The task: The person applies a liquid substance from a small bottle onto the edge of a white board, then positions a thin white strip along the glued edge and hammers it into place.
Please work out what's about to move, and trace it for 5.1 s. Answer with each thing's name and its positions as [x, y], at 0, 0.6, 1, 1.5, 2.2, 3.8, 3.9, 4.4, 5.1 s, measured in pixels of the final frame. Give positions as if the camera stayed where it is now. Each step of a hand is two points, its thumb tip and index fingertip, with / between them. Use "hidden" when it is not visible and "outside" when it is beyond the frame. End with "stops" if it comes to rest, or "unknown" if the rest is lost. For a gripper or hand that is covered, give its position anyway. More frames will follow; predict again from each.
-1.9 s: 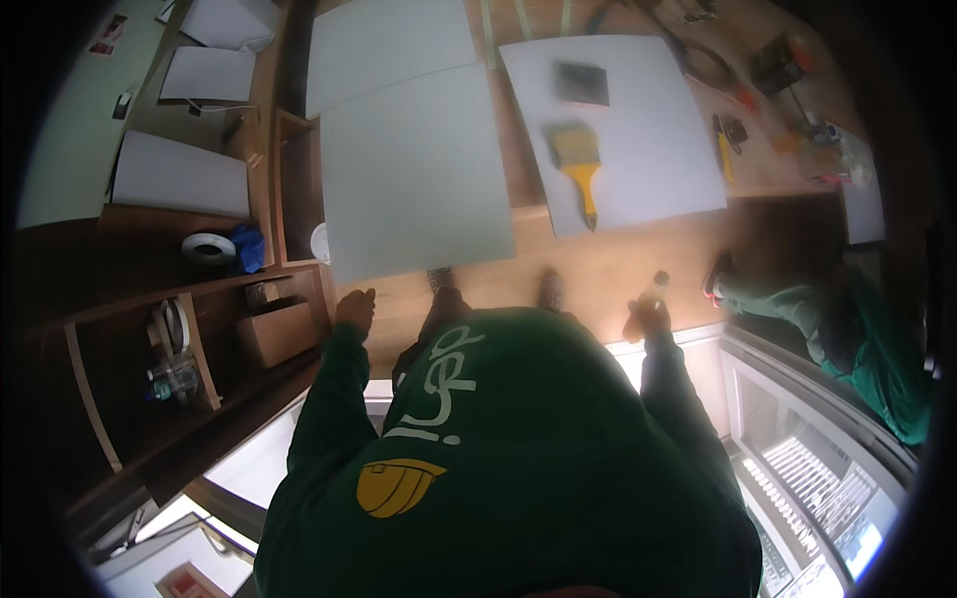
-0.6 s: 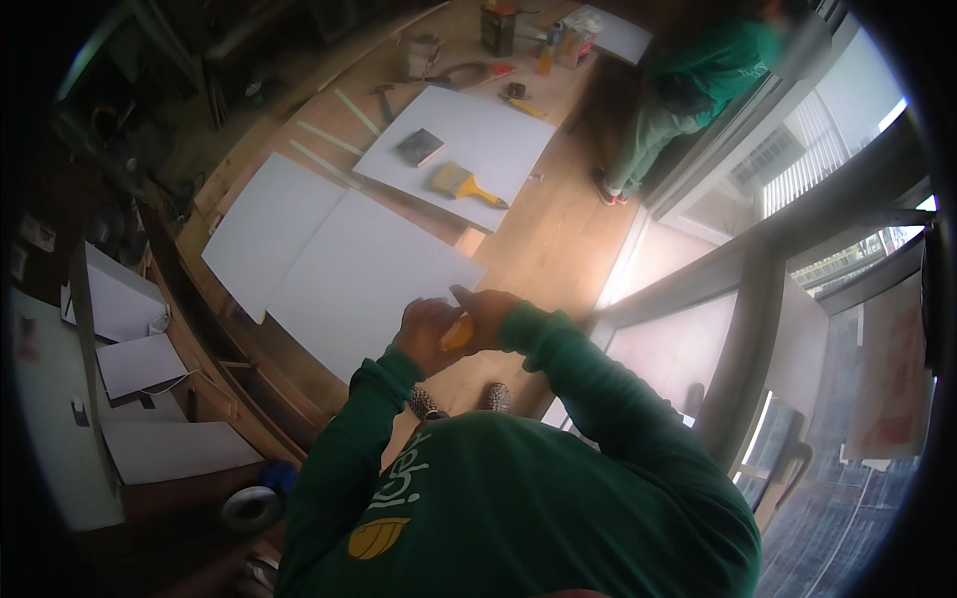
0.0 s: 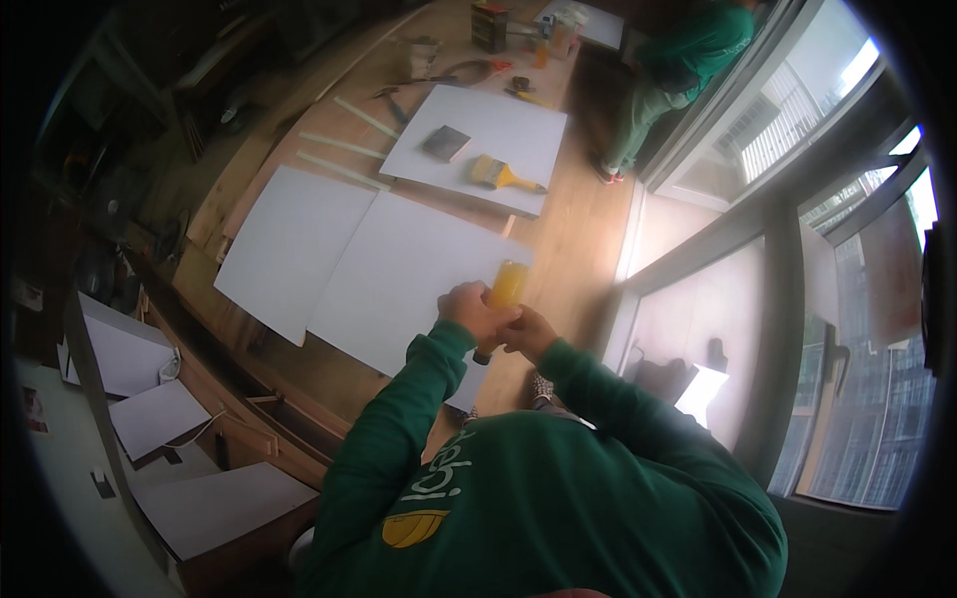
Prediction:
plastic bottle of yellow glue with dark cap: [502, 299] [566, 320] [608, 315] [620, 317] [623, 317] [632, 303] [627, 299] [601, 279] [581, 274]
left hand: [515, 310]/[488, 304] [357, 361]/[357, 366] [349, 440]/[349, 445] [398, 467]/[391, 456] [395, 449]/[393, 460] [396, 409]/[387, 405] [400, 363]/[391, 360] [446, 246]/[431, 231] [447, 247]/[429, 231]
right hand: [491, 334]/[493, 316] [548, 340]/[541, 324] [581, 336]/[584, 318] [596, 329]/[598, 316] [599, 326]/[604, 314] [630, 301]/[619, 297] [620, 299]/[616, 293] [580, 284]/[588, 277] [575, 267]/[573, 267]

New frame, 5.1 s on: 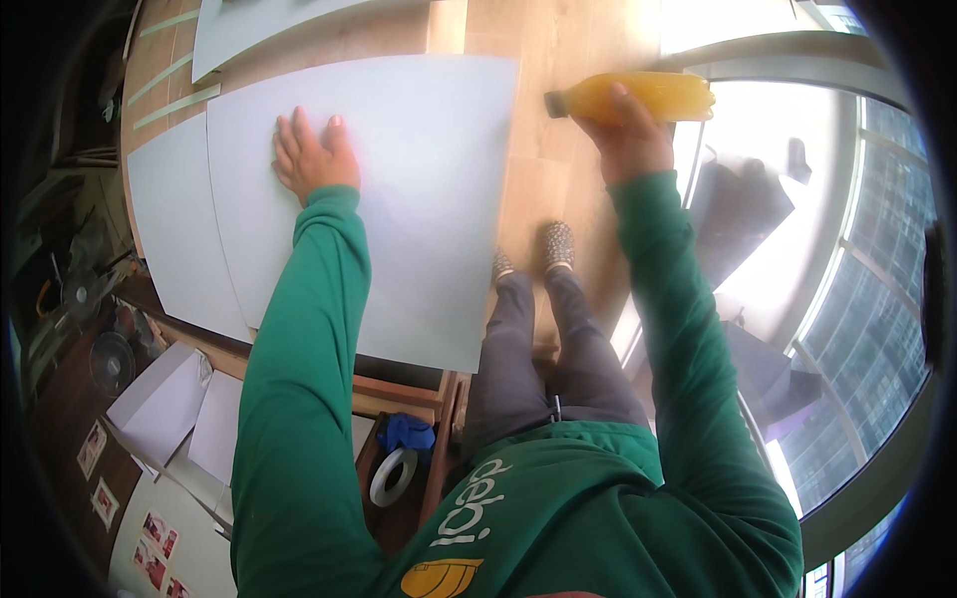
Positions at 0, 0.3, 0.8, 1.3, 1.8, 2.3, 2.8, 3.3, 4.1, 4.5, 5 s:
plastic bottle of yellow glue with dark cap: [636, 99] [625, 99] [620, 97] [598, 105] [592, 127] [599, 107] [602, 82] [597, 105] [593, 112] [595, 114] [589, 149]
right hand: [621, 86]/[612, 80] [615, 86]/[603, 80] [613, 83]/[600, 79] [598, 87]/[582, 87] [581, 109]/[577, 105] [583, 91]/[578, 87] [587, 70]/[583, 67] [583, 87]/[580, 84] [579, 100]/[577, 95] [579, 103]/[578, 97] [569, 135]/[566, 130]

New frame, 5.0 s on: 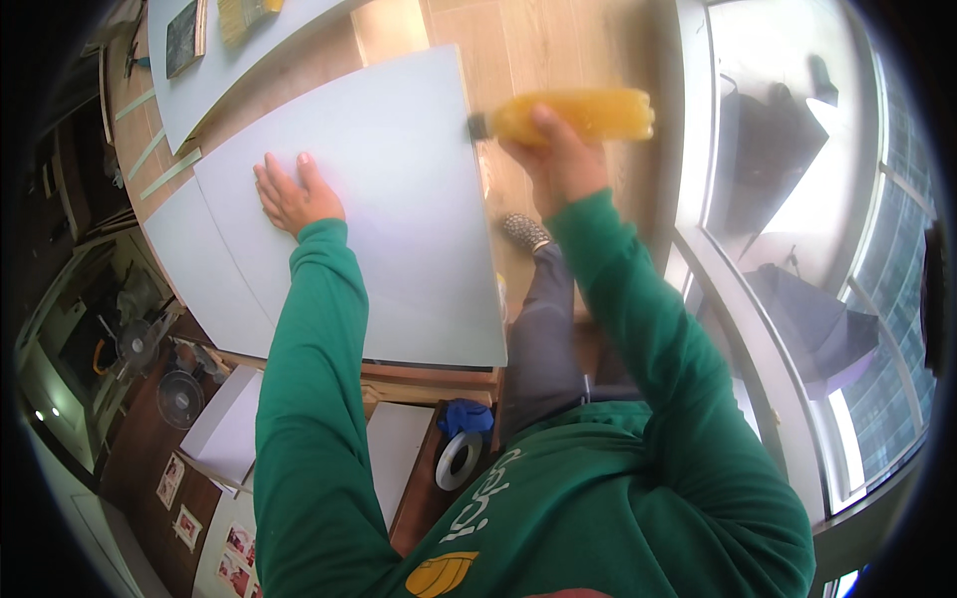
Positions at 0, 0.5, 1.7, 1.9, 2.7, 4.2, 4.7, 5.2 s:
plastic bottle of yellow glue with dark cap: [568, 117] [566, 121] [569, 138] [569, 140] [562, 43] [573, 201] [574, 198] [574, 173]
right hand: [538, 108]/[540, 100] [546, 112]/[545, 102] [546, 131]/[543, 122] [543, 132]/[543, 123] [538, 33]/[533, 28] [552, 197]/[544, 186] [553, 192]/[546, 177] [550, 170]/[543, 156]

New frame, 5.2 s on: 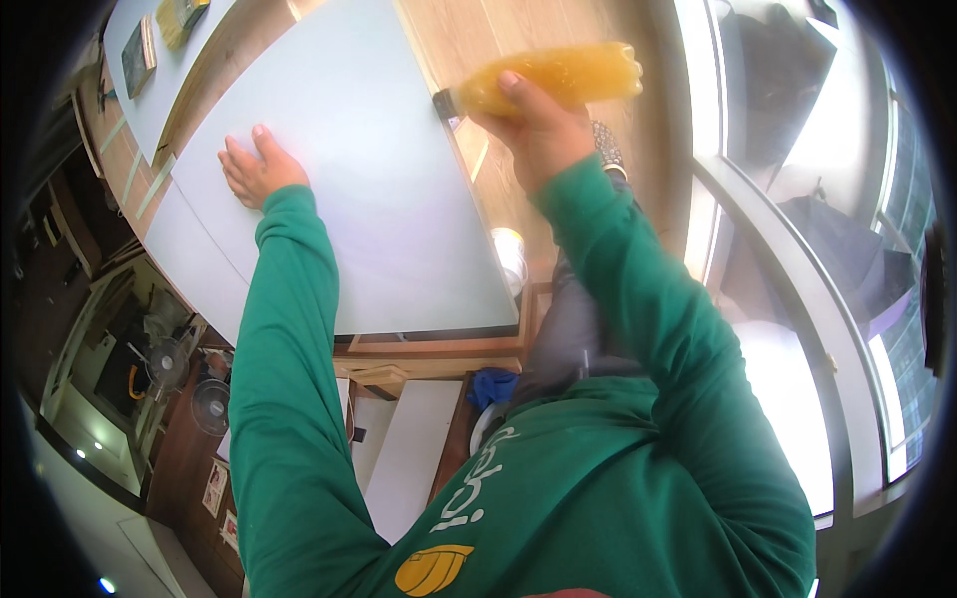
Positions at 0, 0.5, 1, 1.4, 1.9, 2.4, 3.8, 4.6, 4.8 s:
plastic bottle of yellow glue with dark cap: [544, 81] [544, 80] [550, 106] [568, 197] [565, 166] [563, 161] [597, 182] [571, 217] [569, 198]
right hand: [511, 78]/[507, 71] [513, 72]/[513, 66] [520, 100]/[515, 92] [544, 194]/[540, 181] [534, 163]/[534, 149] [531, 159]/[529, 145] [571, 183]/[568, 169] [559, 209]/[553, 196] [556, 195]/[551, 179]

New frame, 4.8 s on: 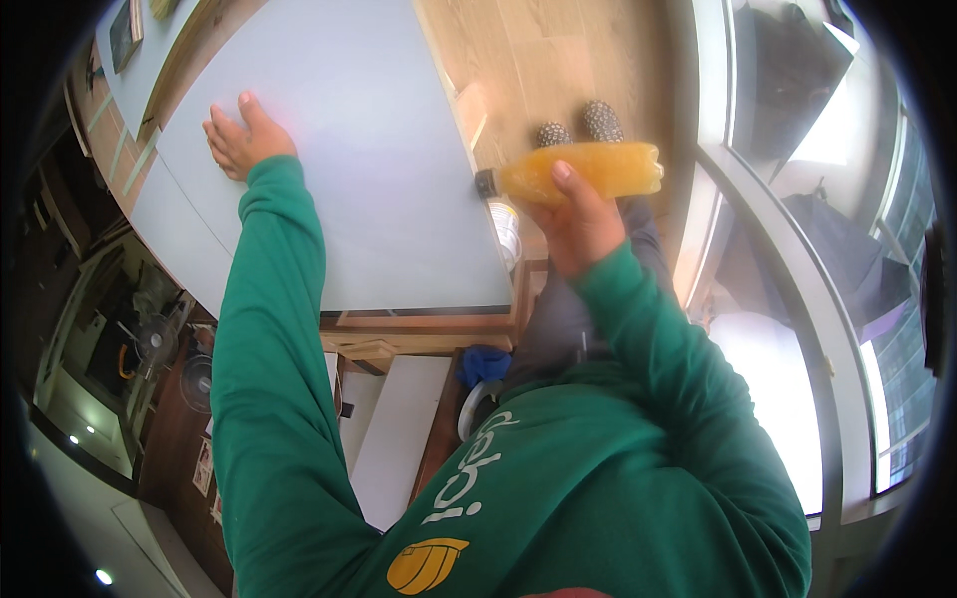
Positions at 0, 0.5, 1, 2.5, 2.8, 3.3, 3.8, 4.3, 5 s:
plastic bottle of yellow glue with dark cap: [576, 173] [567, 127] [565, 83] [580, 211] [573, 140] [588, 188] [578, 223] [580, 236] [578, 224]
right hand: [563, 169]/[557, 152] [550, 124]/[547, 110] [540, 86]/[535, 73] [559, 202]/[555, 186] [549, 132]/[540, 118] [582, 184]/[565, 174] [577, 215]/[559, 206] [567, 236]/[558, 218] [561, 223]/[553, 207]

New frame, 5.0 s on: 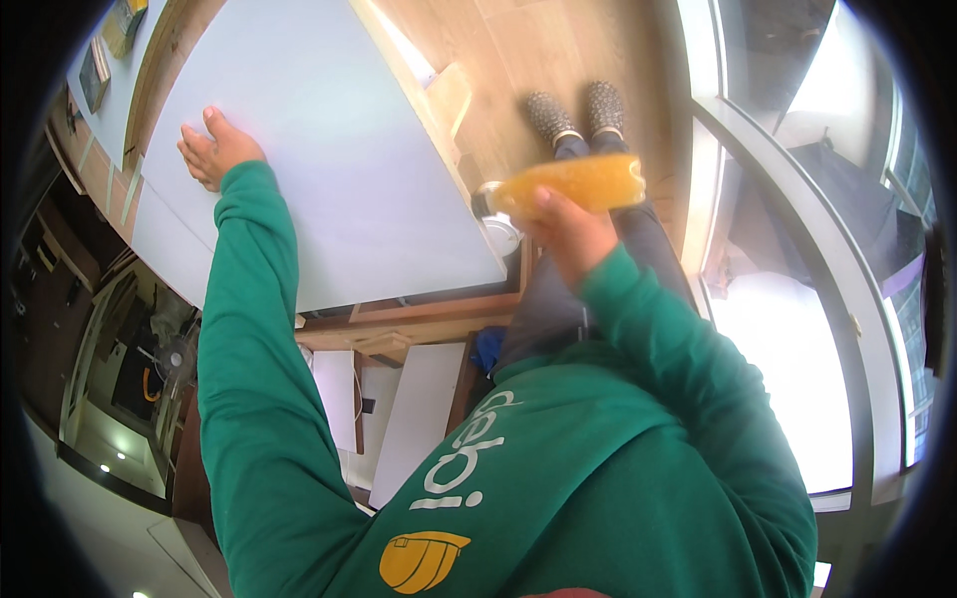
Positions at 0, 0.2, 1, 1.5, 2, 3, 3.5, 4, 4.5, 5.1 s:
plastic bottle of yellow glue with dark cap: [564, 187] [567, 199] [563, 190] [573, 226] [579, 261] [572, 229] [578, 260] [578, 266] [580, 257] [573, 235]
right hand: [543, 187]/[536, 172] [544, 198]/[541, 185] [541, 192]/[535, 175] [550, 227]/[544, 208] [559, 263]/[554, 250] [549, 231]/[544, 215] [560, 261]/[556, 251] [557, 269]/[554, 255] [556, 257]/[551, 244] [549, 241]/[545, 228]

